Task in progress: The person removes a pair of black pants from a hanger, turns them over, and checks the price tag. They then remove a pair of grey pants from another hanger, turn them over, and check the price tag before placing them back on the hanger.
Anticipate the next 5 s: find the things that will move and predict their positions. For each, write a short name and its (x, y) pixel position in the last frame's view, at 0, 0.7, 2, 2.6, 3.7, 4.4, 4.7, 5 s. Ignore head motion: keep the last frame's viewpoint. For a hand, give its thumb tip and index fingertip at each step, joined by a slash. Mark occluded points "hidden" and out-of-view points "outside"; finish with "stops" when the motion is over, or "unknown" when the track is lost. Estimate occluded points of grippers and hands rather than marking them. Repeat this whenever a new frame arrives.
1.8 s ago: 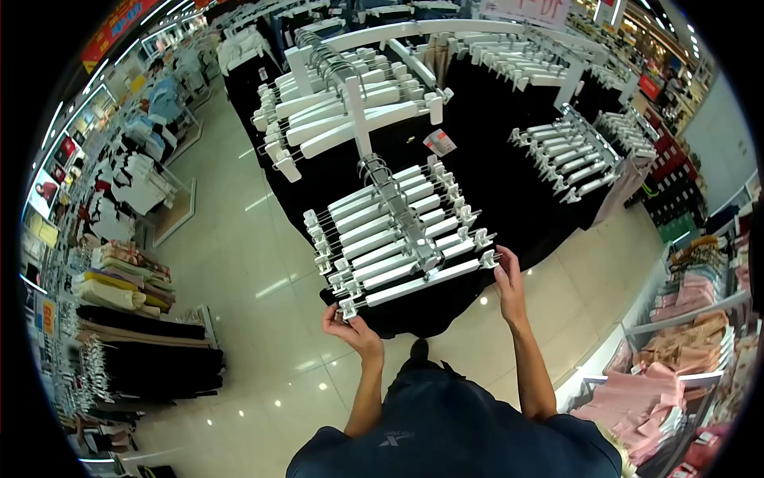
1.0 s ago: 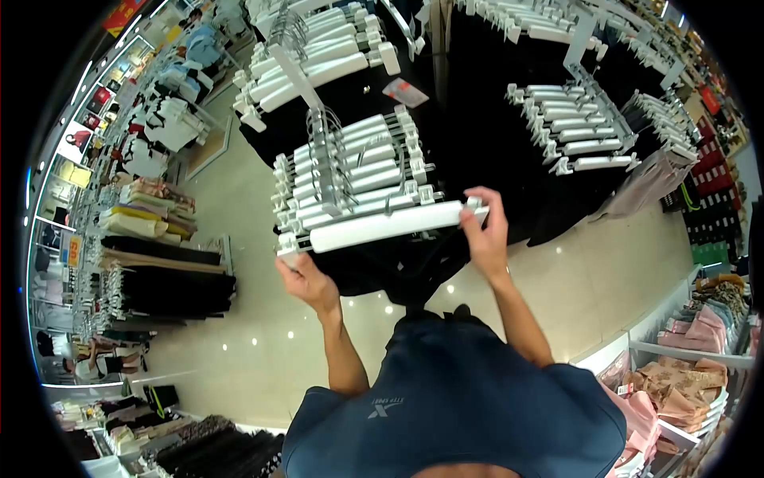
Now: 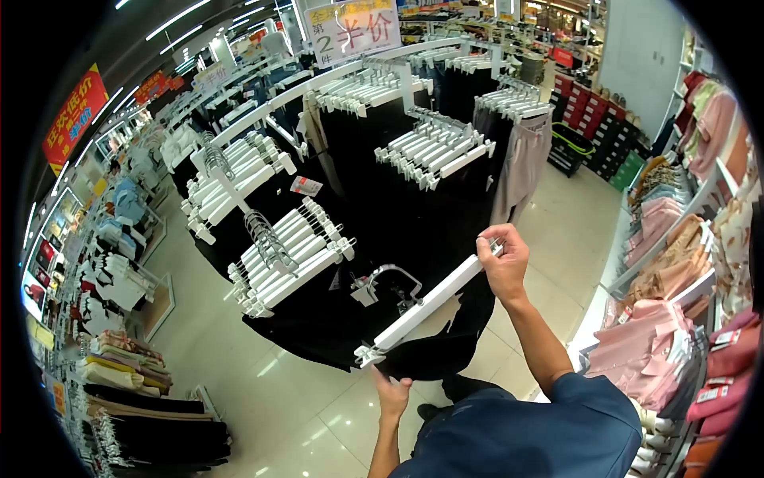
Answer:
black pants on a white clip hanger: (432, 341) (393, 352) (357, 393) (346, 382) (363, 382) (357, 376) (369, 396) (342, 427)
left hand: (410, 372)/(388, 355) (340, 398)/(354, 399) (332, 424)/(335, 410) (404, 400)/(374, 403) (374, 399)/(381, 401) (377, 399)/(379, 405) (355, 401)/(346, 378) (344, 405)/(342, 380)
right hand: (478, 239)/(484, 236) (458, 246)/(459, 238) (402, 309)/(393, 317) (362, 303)/(358, 308) (372, 306)/(370, 311) (377, 303)/(375, 306) (378, 340)/(379, 344) (380, 426)/(378, 413)

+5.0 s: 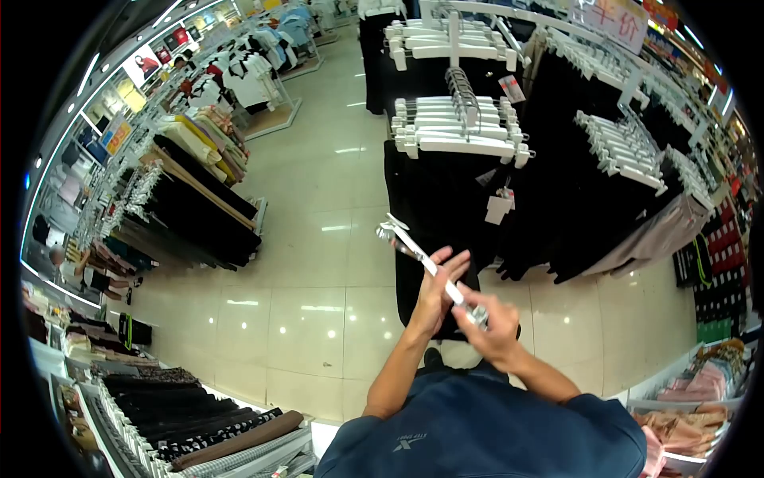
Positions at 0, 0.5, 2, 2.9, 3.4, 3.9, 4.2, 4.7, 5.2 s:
black pants on a white clip hanger: (418, 287) (446, 267) (469, 232) (504, 280) (523, 261) (488, 271) (478, 282) (478, 290) (480, 292)
left hand: (442, 267)/(448, 248) (475, 315)/(470, 304) (414, 246)/(392, 235) (492, 303)/(489, 292) (450, 319)/(450, 322) (397, 308)/(420, 298) (384, 314)/(407, 296) (377, 337)/(401, 315) (382, 353)/(413, 309)
right hand: (458, 311)/(468, 296) (518, 301)/(538, 266) (534, 196)/(545, 209) (556, 282)/(558, 298) (596, 250)/(596, 267) (578, 241)/(580, 258) (568, 250)/(570, 266) (567, 258)/(569, 275) (570, 266)/(569, 283)

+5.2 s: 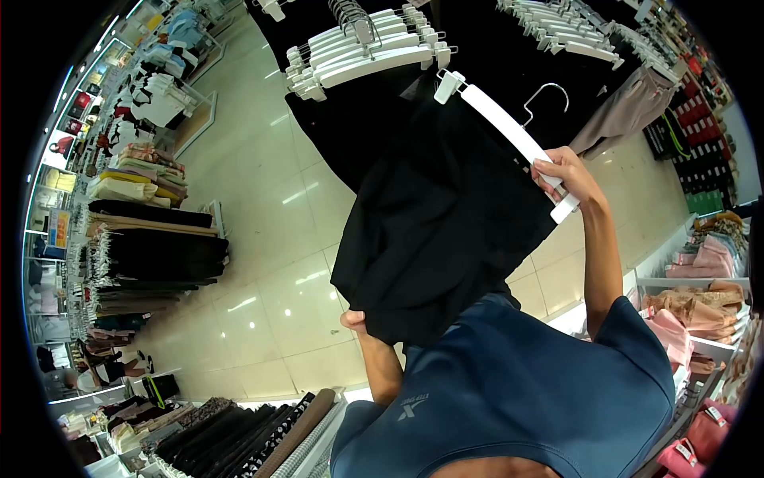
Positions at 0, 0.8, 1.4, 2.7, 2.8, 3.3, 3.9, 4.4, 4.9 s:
black pants on a white clip hanger: (436, 221) (451, 219) (429, 237) (464, 256) (469, 258) (470, 265) (418, 197) (381, 163) (385, 154)
left hand: (356, 323)/(371, 264) (406, 245)/(386, 228) (445, 218)/(439, 227) (449, 271)/(444, 269) (452, 277)/(448, 275) (405, 245)/(437, 263) (377, 249)/(398, 241) (365, 257)/(383, 246) (402, 254)/(395, 251)
right hand: (535, 161)/(541, 181) (517, 183)/(527, 197) (451, 237)/(465, 237) (465, 220)/(439, 184) (468, 226)/(453, 199) (490, 227)/(500, 202) (460, 124)/(475, 104) (397, 78)/(411, 58) (415, 80)/(424, 54)

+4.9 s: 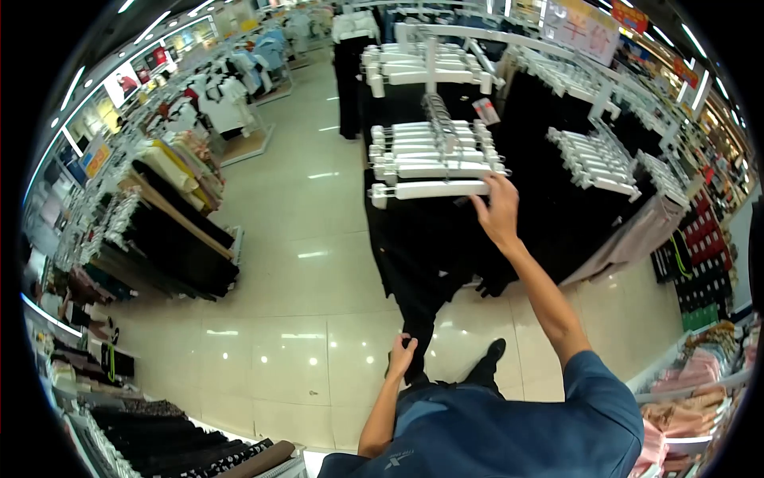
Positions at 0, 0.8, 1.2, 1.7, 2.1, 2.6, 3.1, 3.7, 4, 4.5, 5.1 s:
black pants on a white clip hanger: (427, 249) (439, 225) stops
left hand: (415, 339)/(408, 335) (402, 400)/(400, 404) (418, 348)/(420, 349) (414, 392)/(416, 396) (444, 371)/(445, 377) (505, 355)/(507, 358) (523, 309)/(525, 312) (578, 185)/(565, 174) (580, 185)/(573, 176) (589, 196)/(585, 192) (592, 183)/(585, 195)
right hand: (476, 197)/(489, 177) (504, 399)/(501, 401) (505, 337)/(502, 338) (510, 418)/(506, 420) (528, 355)/(524, 354) (540, 415)/(537, 416) (539, 401)/(536, 402) (570, 379)/(567, 379) (623, 264)/(619, 266) (635, 199)/(640, 202) (643, 197)/(640, 203)

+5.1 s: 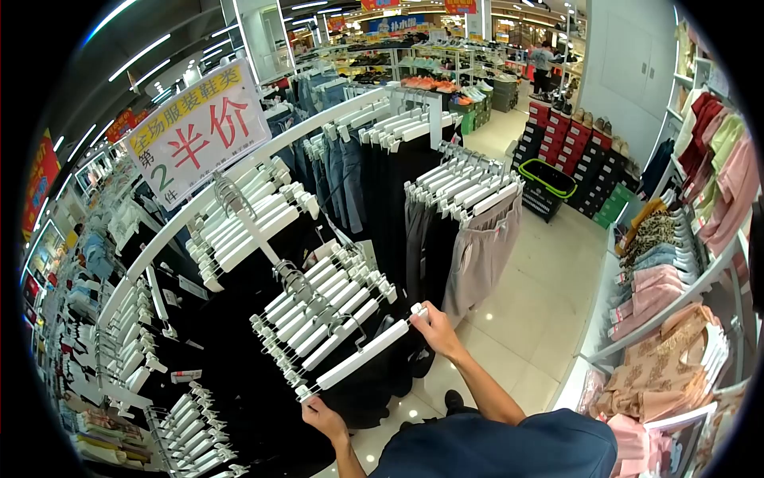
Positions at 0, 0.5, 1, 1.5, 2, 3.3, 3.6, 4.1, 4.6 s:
black pants with a gold ornament on a white clip hanger: (376, 379) (395, 380) (396, 389) (385, 381) (376, 375) (386, 383) (399, 375) (381, 375) (383, 383)
left hand: (309, 394)/(319, 399) (321, 400)/(333, 402) (314, 415)/(327, 418) (325, 400)/(329, 406) (326, 395)/(326, 397) (339, 394)/(338, 392) (353, 396)/(350, 394) (422, 383)/(416, 376) (435, 375)/(425, 366)
right hand: (412, 315)/(419, 314) (435, 310)/(442, 310) (410, 318)/(417, 318) (398, 308)/(403, 311) (393, 301)/(397, 301) (430, 300)/(430, 299) (440, 301)/(445, 301) (422, 317)/(432, 314) (411, 334)/(422, 330)

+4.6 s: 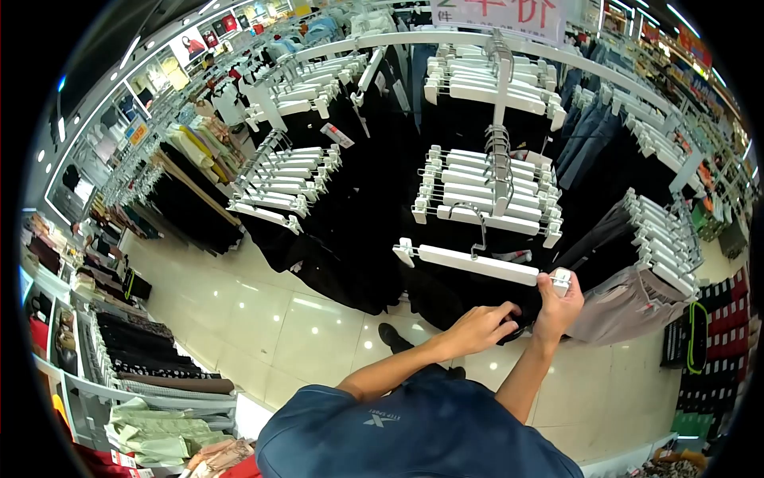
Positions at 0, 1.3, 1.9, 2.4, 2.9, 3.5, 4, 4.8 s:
black pants with a gold ornament on a white clip hanger: (463, 296) (459, 304) (448, 294) (450, 293) (456, 290) (472, 284) (482, 288) (485, 293)
left hand: (514, 325)/(515, 313) (510, 346)/(504, 330) (503, 328)/(498, 321) (508, 338)/(500, 317) (513, 331)/(508, 316) (500, 323)/(499, 315) (505, 320)/(505, 320) (493, 339)/(495, 317)
right hand: (542, 272)/(551, 282) (539, 276)/(547, 282) (531, 262)/(537, 262) (530, 259)/(534, 257) (536, 260)/(543, 264) (535, 261)/(540, 260) (538, 264)/(536, 260) (543, 274)/(547, 270)

